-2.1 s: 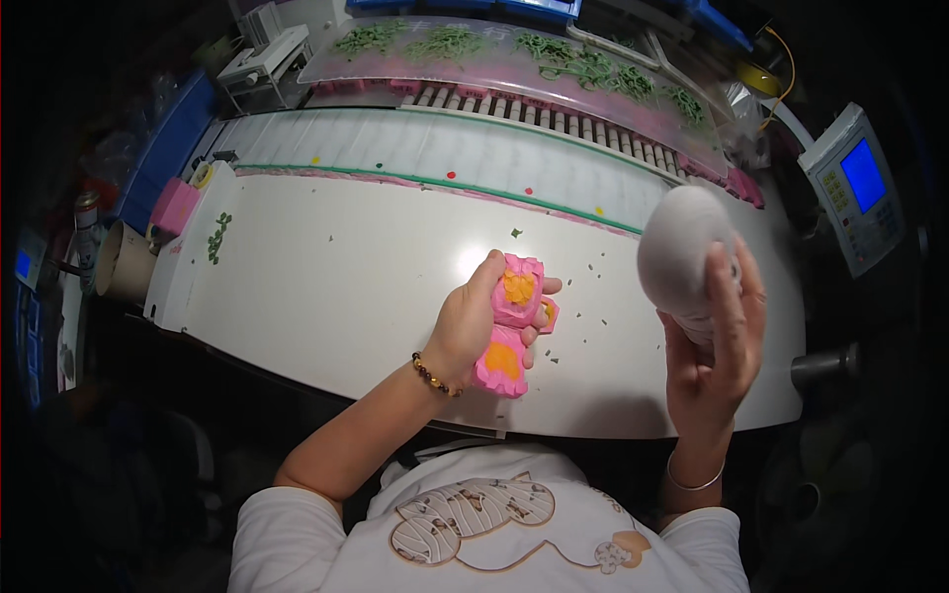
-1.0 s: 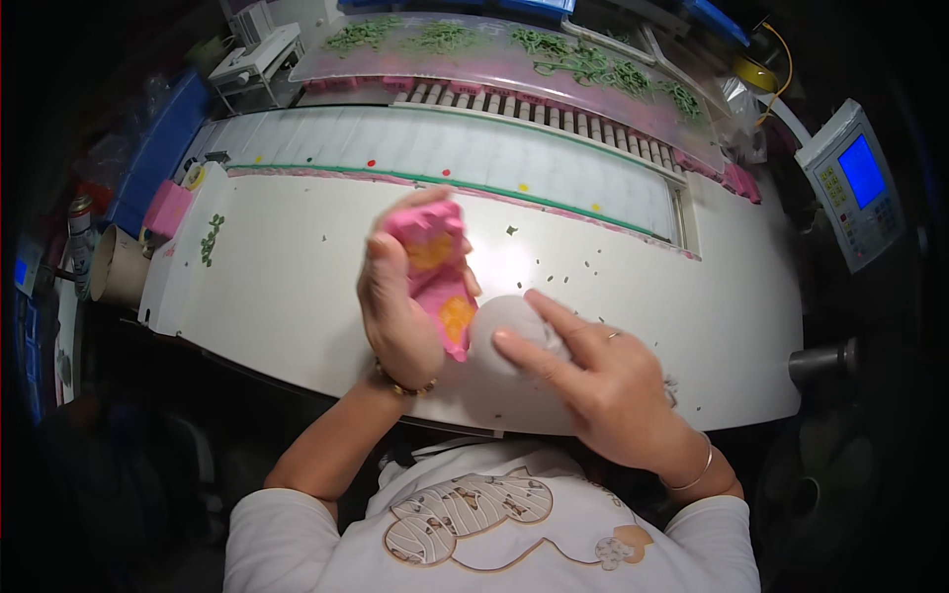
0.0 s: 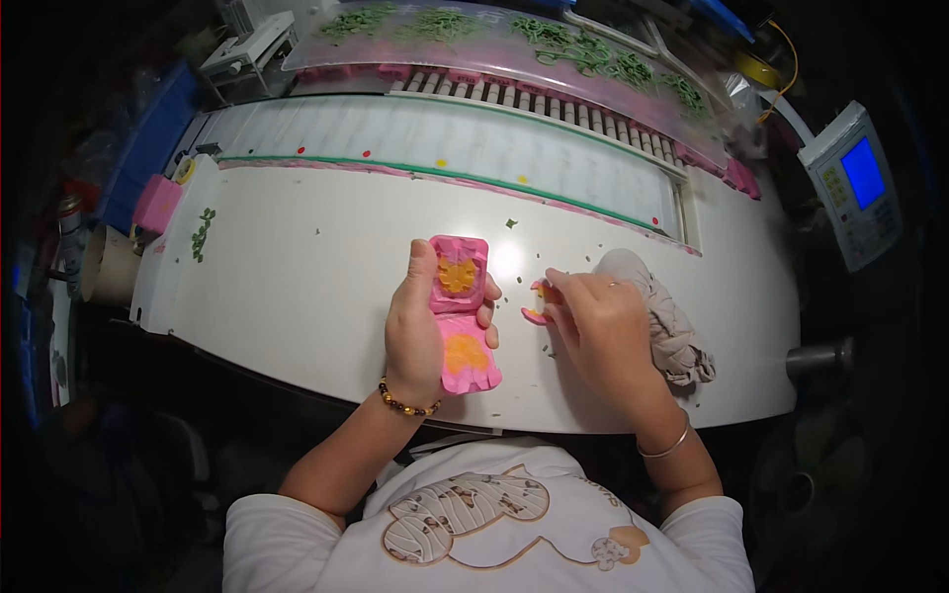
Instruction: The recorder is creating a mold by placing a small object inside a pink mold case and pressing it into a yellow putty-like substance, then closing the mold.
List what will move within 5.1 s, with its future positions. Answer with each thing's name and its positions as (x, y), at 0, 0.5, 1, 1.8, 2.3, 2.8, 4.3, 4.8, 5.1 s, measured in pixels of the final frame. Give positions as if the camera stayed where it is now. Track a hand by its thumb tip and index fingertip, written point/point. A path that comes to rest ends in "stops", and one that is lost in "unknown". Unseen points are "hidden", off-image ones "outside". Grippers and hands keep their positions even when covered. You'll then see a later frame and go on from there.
pink hinged mold with yellow center: (463, 314) (475, 322) (502, 340) (550, 322) (559, 323) (560, 321) (542, 327) (549, 329) (550, 334)
small curved pink and yellow mold insert: (538, 302) (537, 301) (510, 306) hidden hidden hidden hidden hidden hidden
left hand: (406, 240)/(473, 268) (429, 250)/(486, 273) (454, 265)/(518, 305) (526, 290)/(537, 288) (534, 298)/(538, 294) (541, 308)/(539, 278) (516, 309)/(504, 264) (519, 323)/(523, 292) (522, 326)/(527, 294)
right hand: (566, 305)/(561, 279) (560, 307)/(563, 298) (524, 319)/(532, 314) (550, 299)/(554, 288) (563, 303)/(561, 287) (561, 302)/(561, 284) (537, 322)/(543, 295) (537, 324)/(540, 300) (545, 326)/(544, 306)

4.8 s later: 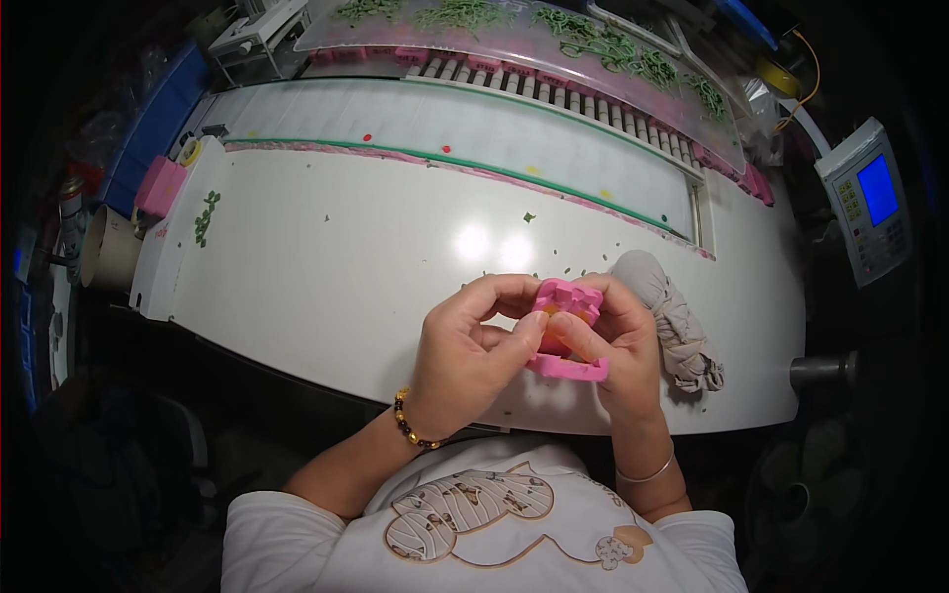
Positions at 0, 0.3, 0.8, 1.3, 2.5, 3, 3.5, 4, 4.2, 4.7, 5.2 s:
pink hinged mold with yellow center: (568, 329) (570, 334) (569, 330) (538, 325) (560, 339) (557, 344) (551, 338) (553, 336) (555, 336) (551, 313) (559, 306)
left hand: (538, 322)/(543, 289) (541, 326)/(547, 292) (543, 326)/(547, 292) (521, 304)/(521, 277) (535, 334)/(533, 291) (535, 335)/(530, 299) (526, 328)/(518, 288) (529, 330)/(527, 290) (532, 331)/(535, 295) (530, 307)/(539, 287) (541, 307)/(517, 275)
right hand: (557, 324)/(560, 298) (565, 327)/(565, 305) (561, 331)/(565, 309) (538, 345)/(546, 318) (571, 321)/(567, 296) (579, 326)/(568, 301) (548, 338)/(556, 297) (554, 333)/(561, 300) (558, 337)/(563, 308) (558, 321)/(564, 287) (575, 302)/(585, 275)

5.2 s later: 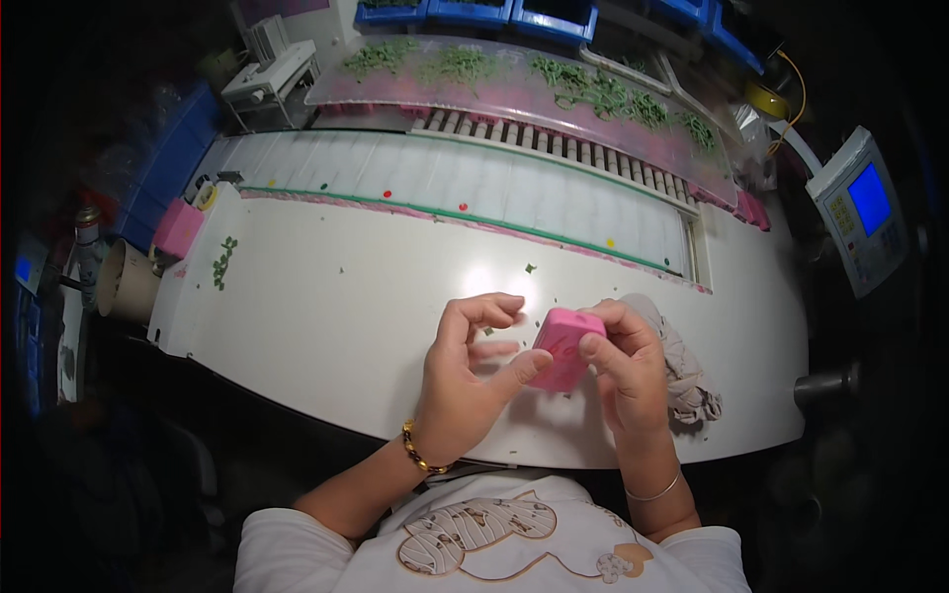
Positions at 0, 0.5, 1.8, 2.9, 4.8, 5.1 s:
pink hinged mold with yellow center: (564, 348) (403, 172) (283, 160) (283, 160) hidden hidden
row of pink labeled molds: hidden (768, 203) (747, 195) (742, 294) (461, 238) (461, 238)
pink hinged mold with yellow center: hidden hidden hidden hidden (622, 259) (602, 264)
left hand: (542, 354)/(520, 325) (412, 192)/(398, 170) (695, 206)/(693, 171) (692, 312)/(709, 275) (589, 280)/(585, 251) (580, 284)/(575, 275)
right hand: (574, 348)/(582, 322) (605, 314)/(606, 268) (742, 216)/(765, 214) (748, 309)/(763, 304) (601, 269)/(596, 219) (598, 274)/(602, 218)

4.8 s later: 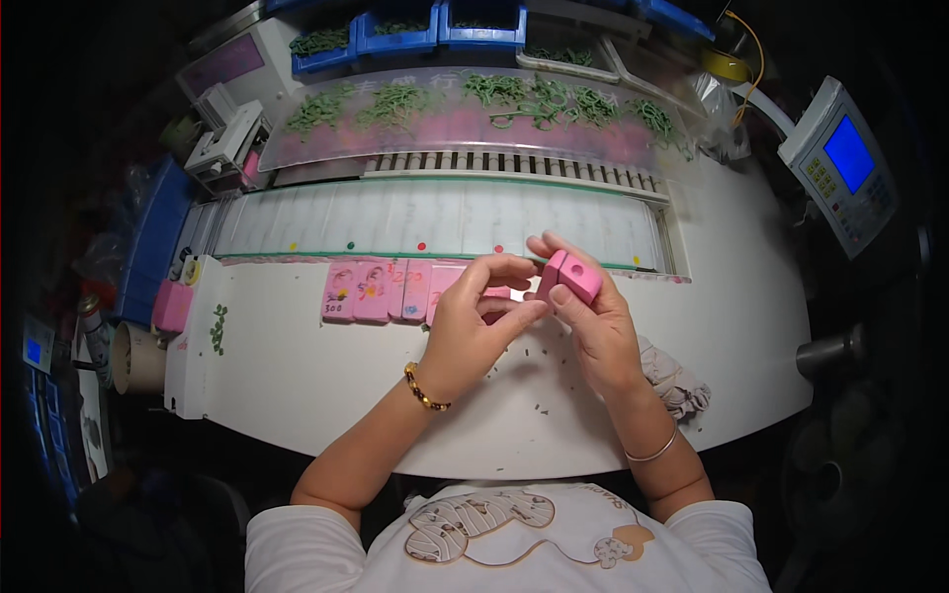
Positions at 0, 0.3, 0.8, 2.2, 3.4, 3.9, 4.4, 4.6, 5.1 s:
pink hinged mold with yellow center: (571, 280) (552, 287) (545, 303) (480, 303) (490, 340) (482, 348) stops
left hand: (540, 306)/(536, 274) (535, 309)/(529, 300) (507, 282)/(530, 302) (457, 248)/(490, 258) (490, 290)/(474, 297) (492, 292)/(484, 293) (497, 295)/(490, 296) (499, 295)/(491, 299) (486, 280)/(483, 290)
right hand: (549, 295)/(540, 243) (543, 303)/(547, 240) (553, 295)/(530, 265) (491, 372)/(502, 341) (513, 331)/(512, 318) (499, 343)/(491, 318) (494, 346)/(497, 327) (494, 348)/(503, 329) (498, 334)/(502, 313)

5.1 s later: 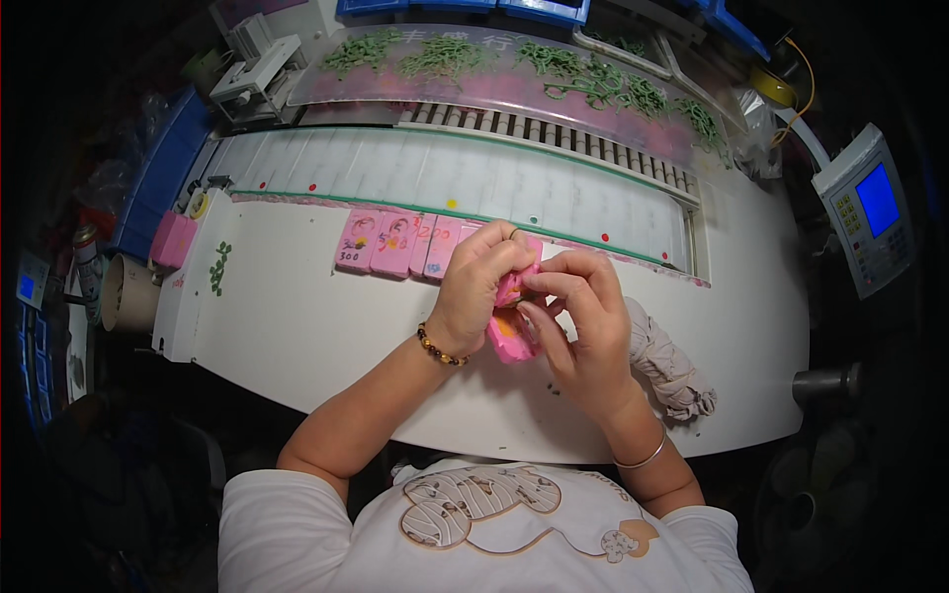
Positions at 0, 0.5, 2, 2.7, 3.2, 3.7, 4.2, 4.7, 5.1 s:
pink hinged mold with yellow center: (512, 314) (502, 286) (534, 314) (525, 336) (531, 335) (534, 322) (524, 309) (533, 346) (534, 340)
small curved pink and yellow mold insert: hidden hidden (544, 264) (568, 297) (563, 296) (575, 268) (614, 267) (612, 295) (613, 305)
small green branched wax casting: hidden hidden (566, 262) (566, 274) (561, 271) (533, 246) (522, 228) (566, 289) (557, 284)
left hand: (522, 247)/(518, 257) (486, 215)/(495, 230) (531, 235)/(537, 241) (557, 284)/(555, 263) (555, 278)/(548, 278) (538, 244)/(538, 255) (523, 229)/(524, 242) (563, 294)/(553, 292) (557, 294)/(546, 286)
right hand: (528, 305)/(538, 283) (534, 315)/(540, 304) (583, 261)/(586, 247) (583, 266)/(581, 255) (581, 266)/(579, 254) (606, 252)/(594, 238) (632, 247)/(613, 234) (614, 254)/(601, 245) (573, 277)/(572, 270)

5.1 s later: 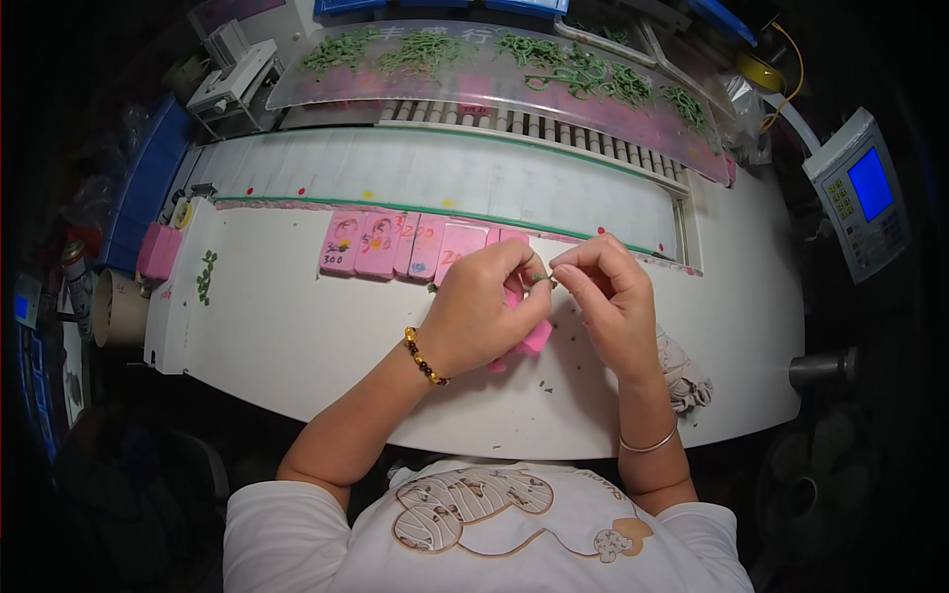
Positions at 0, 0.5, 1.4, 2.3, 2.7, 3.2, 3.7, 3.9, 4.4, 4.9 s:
pink hinged mold with yellow center: (522, 338) (505, 330) (517, 330) (534, 318) (528, 314) (525, 305) (516, 334) (517, 336) (290, 268) (98, 297)
small curved pink and yellow mold insert: (601, 300) (604, 312) hidden (598, 282) (570, 301) (586, 291) (585, 294) (585, 295) (566, 296) (549, 296)
small green branched wax casting: (543, 280) (562, 267) (535, 262) (537, 276) (536, 274) (554, 261) (553, 260) (545, 266) hidden hidden
left hand: (543, 291)/(532, 283) (513, 265)/(532, 265) (530, 270)/(524, 265) (536, 281)/(532, 274) (533, 275)/(528, 268) (534, 272)/(533, 244) (529, 264)/(534, 253) (533, 271)/(531, 271) (263, 206)/(261, 206) (80, 252)/(85, 250)
right hand: (559, 272)/(557, 265) (589, 248)/(580, 250) (566, 265)/(563, 255) (596, 253)/(590, 264) (559, 266)/(561, 275) (579, 255)/(577, 261) (575, 259)/(576, 262) (568, 264)/(569, 268) (567, 278)/(564, 265) (556, 274)/(550, 259)

